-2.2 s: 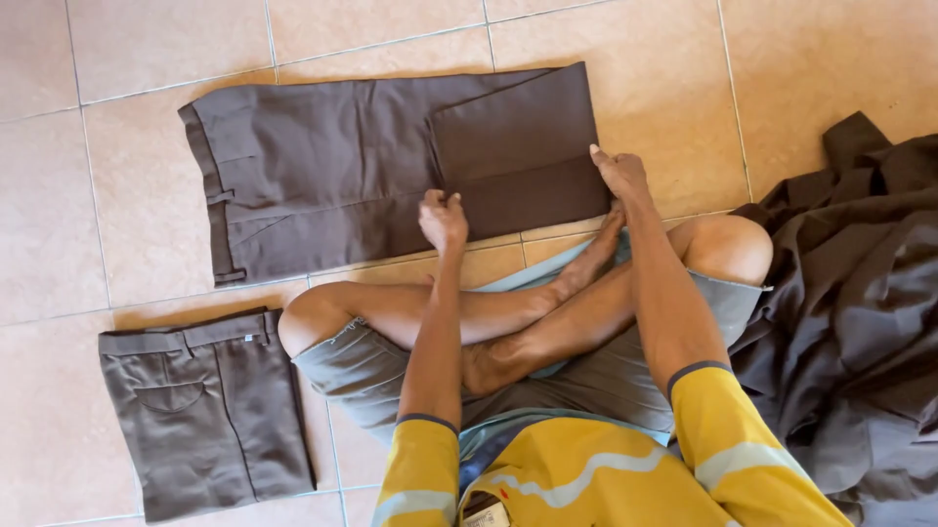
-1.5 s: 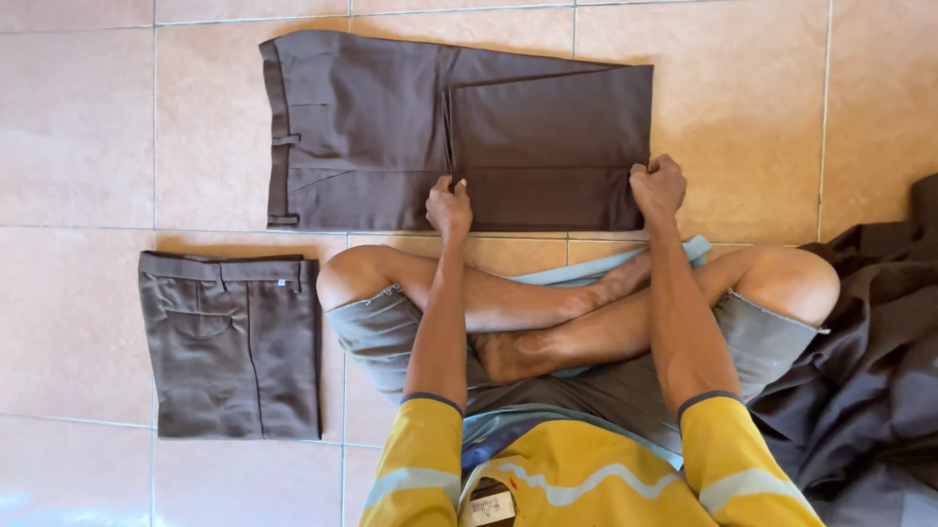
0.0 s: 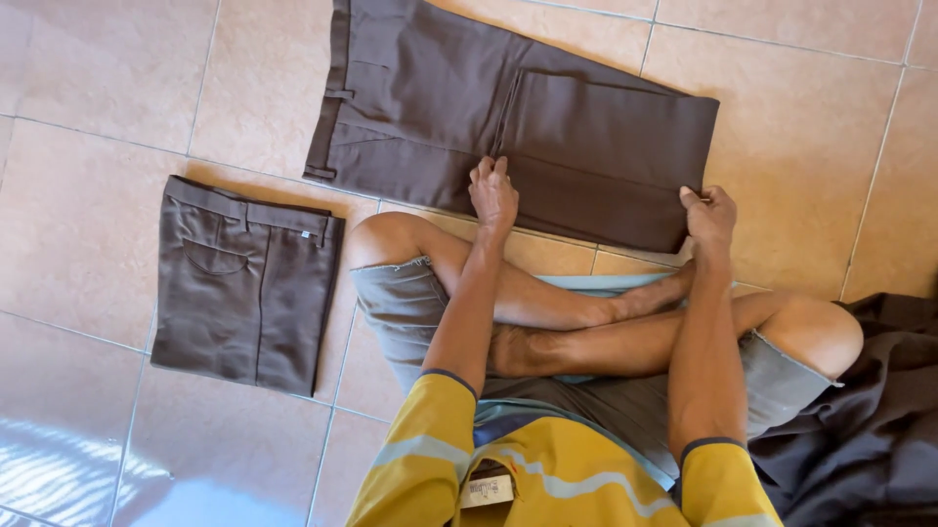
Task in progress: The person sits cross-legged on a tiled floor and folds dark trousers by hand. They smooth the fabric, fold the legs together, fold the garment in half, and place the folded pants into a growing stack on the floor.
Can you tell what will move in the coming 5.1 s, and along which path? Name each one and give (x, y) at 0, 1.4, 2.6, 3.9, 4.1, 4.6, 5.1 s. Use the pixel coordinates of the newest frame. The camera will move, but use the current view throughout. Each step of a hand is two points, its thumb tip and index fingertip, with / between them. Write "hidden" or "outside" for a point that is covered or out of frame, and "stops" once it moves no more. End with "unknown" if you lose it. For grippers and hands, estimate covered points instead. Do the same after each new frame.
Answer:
dark brown trousers: (506, 124) (534, 134) (564, 156) (554, 122) (551, 124) (549, 128) (554, 134)
left hand: (505, 182)/(504, 161) (575, 221)/(581, 221) (493, 172)/(469, 171) (553, 217)/(549, 195) (485, 198)/(475, 183) (499, 211)/(489, 203) (511, 216)/(506, 221)
right hand: (688, 188)/(695, 191) (622, 193)/(626, 202) (646, 192)/(658, 211) (646, 194)/(652, 211) (630, 197)/(625, 213) (549, 215)/(552, 231) (568, 216)/(586, 228)

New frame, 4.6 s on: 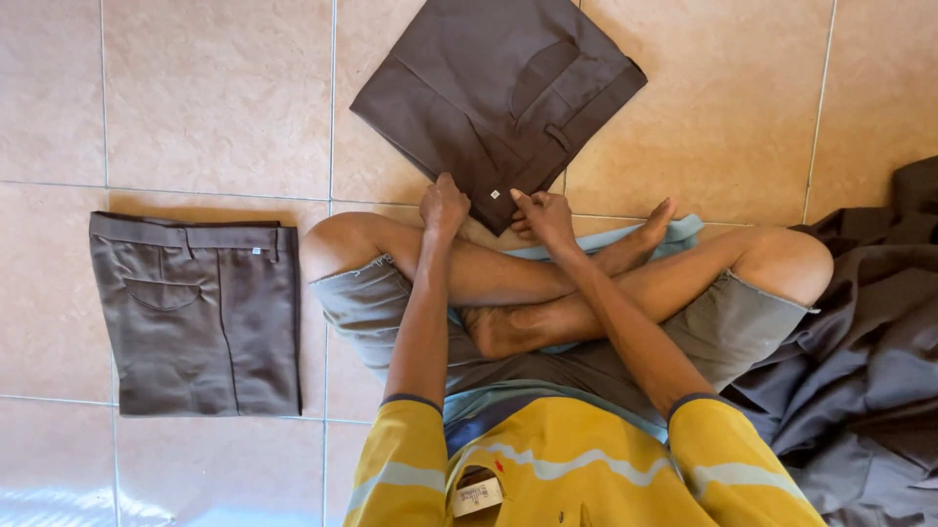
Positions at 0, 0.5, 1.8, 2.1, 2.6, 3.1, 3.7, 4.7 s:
dark brown trousers: (495, 100) (502, 106) (551, 100) (549, 102) (558, 106) (501, 114) stops
left hand: (460, 194)/(449, 188) (472, 199)/(468, 204) (442, 149)/(438, 115) (432, 136)/(432, 106) (481, 159)/(439, 137) (409, 166)/(386, 139) (439, 173)/(418, 140) (442, 184)/(436, 133)
right hand: (511, 194)/(516, 208) (530, 191)/(551, 200) (542, 249)/(518, 217) (552, 257)/(521, 230) (548, 243)/(525, 224) (584, 180)/(587, 179) (591, 156)/(605, 160) (540, 165)/(572, 130)

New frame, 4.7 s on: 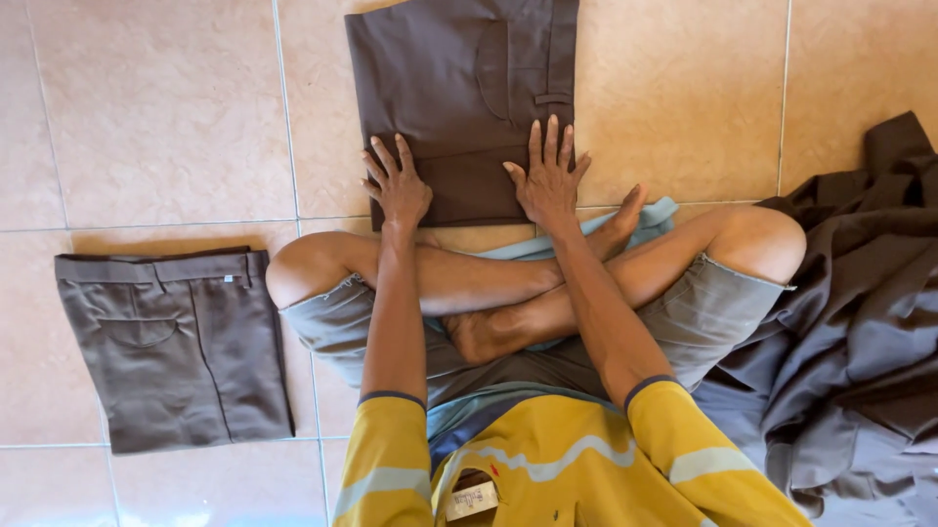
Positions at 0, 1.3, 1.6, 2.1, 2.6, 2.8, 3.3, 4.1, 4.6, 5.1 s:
dark brown trousers: (466, 108) (471, 117) (468, 124) (369, 170) outside outside (31, 485) (262, 391) stops
left hand: (411, 189)/(399, 138) (396, 147)/(374, 150) (396, 152)/(379, 139) (276, 209)/(280, 213) outside outside (202, 447)/(207, 459) (183, 391)/(140, 432) (516, 208)/(466, 140) outside
right hand: (507, 162)/(535, 123) (549, 134)/(575, 138) (549, 127)/(570, 123) (480, 88)/(486, 75) (92, 258)/(90, 238) outside (208, 324)/(156, 302) (231, 260)/(185, 210) (676, 233)/(748, 188) (935, 402)/outside

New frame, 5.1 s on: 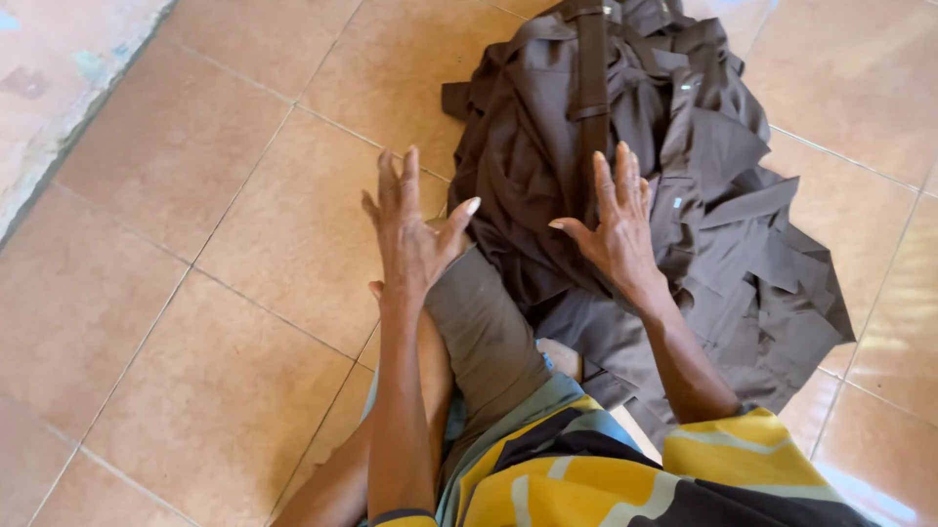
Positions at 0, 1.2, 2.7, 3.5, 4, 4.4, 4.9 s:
dark brown trousers: (557, 154) (542, 148) (267, 344) (253, 363) (257, 393) (196, 416) (220, 433)
left hand: (478, 202)/(411, 148) (565, 250)/(537, 176) (242, 473)/(216, 481) (256, 452)/(216, 473) (265, 436)/(224, 442) (128, 507)/(120, 483) (239, 442)/(174, 479)
right hand: (553, 225)/(600, 155) (517, 300)/(535, 287) (313, 338)/(273, 298) (280, 348)/(281, 335) (308, 466)/(299, 452) (308, 343)/(298, 302) (328, 425)/(323, 394)

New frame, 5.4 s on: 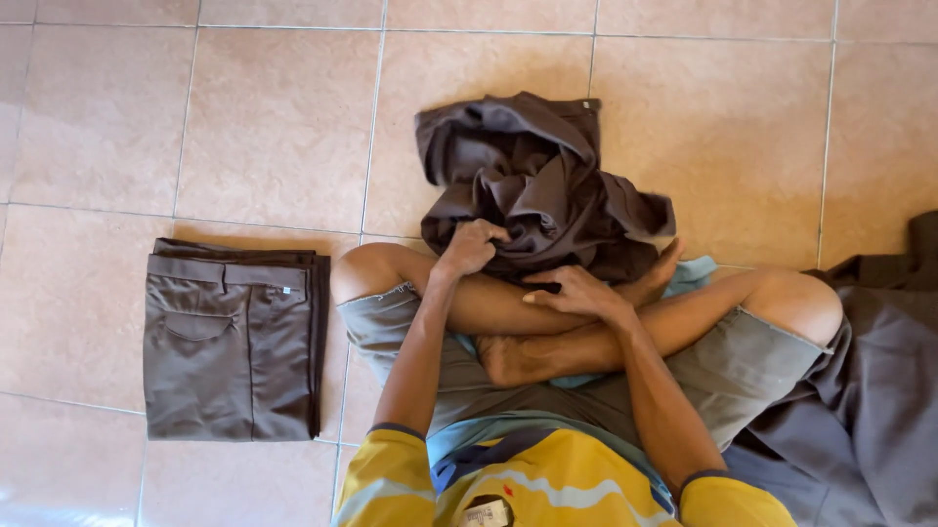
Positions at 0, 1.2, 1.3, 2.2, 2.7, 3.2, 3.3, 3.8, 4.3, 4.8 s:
dark brown trousers: (528, 193) (505, 202) (511, 205) (523, 202) (525, 194) (500, 189) (500, 191) (526, 183) (513, 198) (537, 183)
left hand: (488, 245)/(511, 239) (540, 213)/(538, 203) (546, 222)/(543, 224) (560, 230)/(533, 204) (600, 229)/(605, 196) (414, 183)/(412, 180) (414, 184)/(414, 180) (599, 173)/(600, 163) (522, 180)/(524, 180) (464, 141)/(463, 129)
right hand: (529, 294)/(521, 282) (592, 215)/(595, 209) (602, 209)/(630, 195) (612, 209)/(619, 206) (608, 229)/(599, 211) (604, 255)/(629, 231) (603, 264)/(634, 225) (623, 172)/(630, 172) (565, 223)/(570, 206) (655, 226)/(663, 234)

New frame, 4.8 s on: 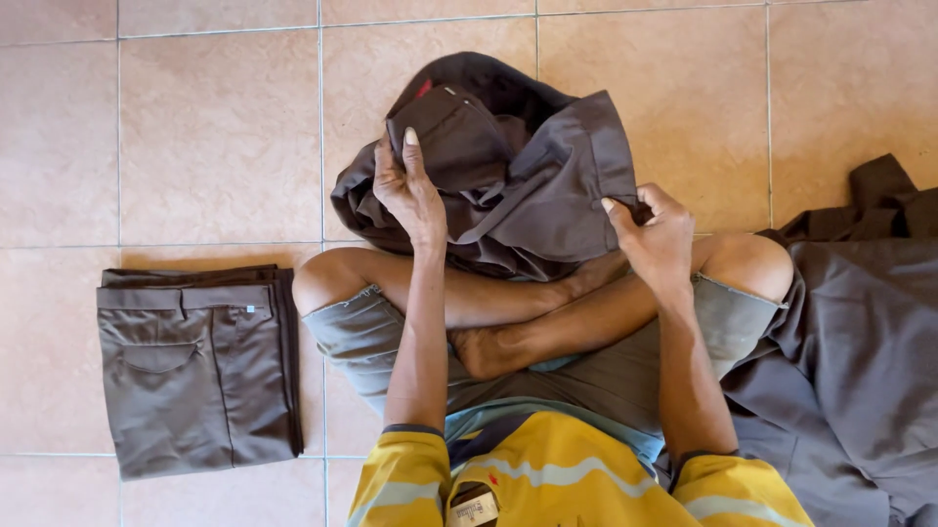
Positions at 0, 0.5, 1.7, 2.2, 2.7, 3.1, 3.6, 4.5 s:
dark brown trousers: (491, 173) (476, 195) (475, 180) (519, 143) (556, 155) (561, 153) (565, 156) (560, 163)
left hand: (410, 138)/(408, 125) (533, 173)/(547, 152) (295, 178)/(286, 186) (288, 191)/(279, 200) (295, 187)/(284, 197) (296, 188)/(287, 201) (301, 185)/(293, 195) (336, 184)/(328, 184)
right hand: (613, 205)/(622, 212) (574, 203)/(573, 197) (636, 202)/(674, 136) (692, 151)/(707, 123) (580, 204)/(582, 162) (620, 176)/(604, 156) (601, 205)/(590, 202) (710, 148)/(711, 145)

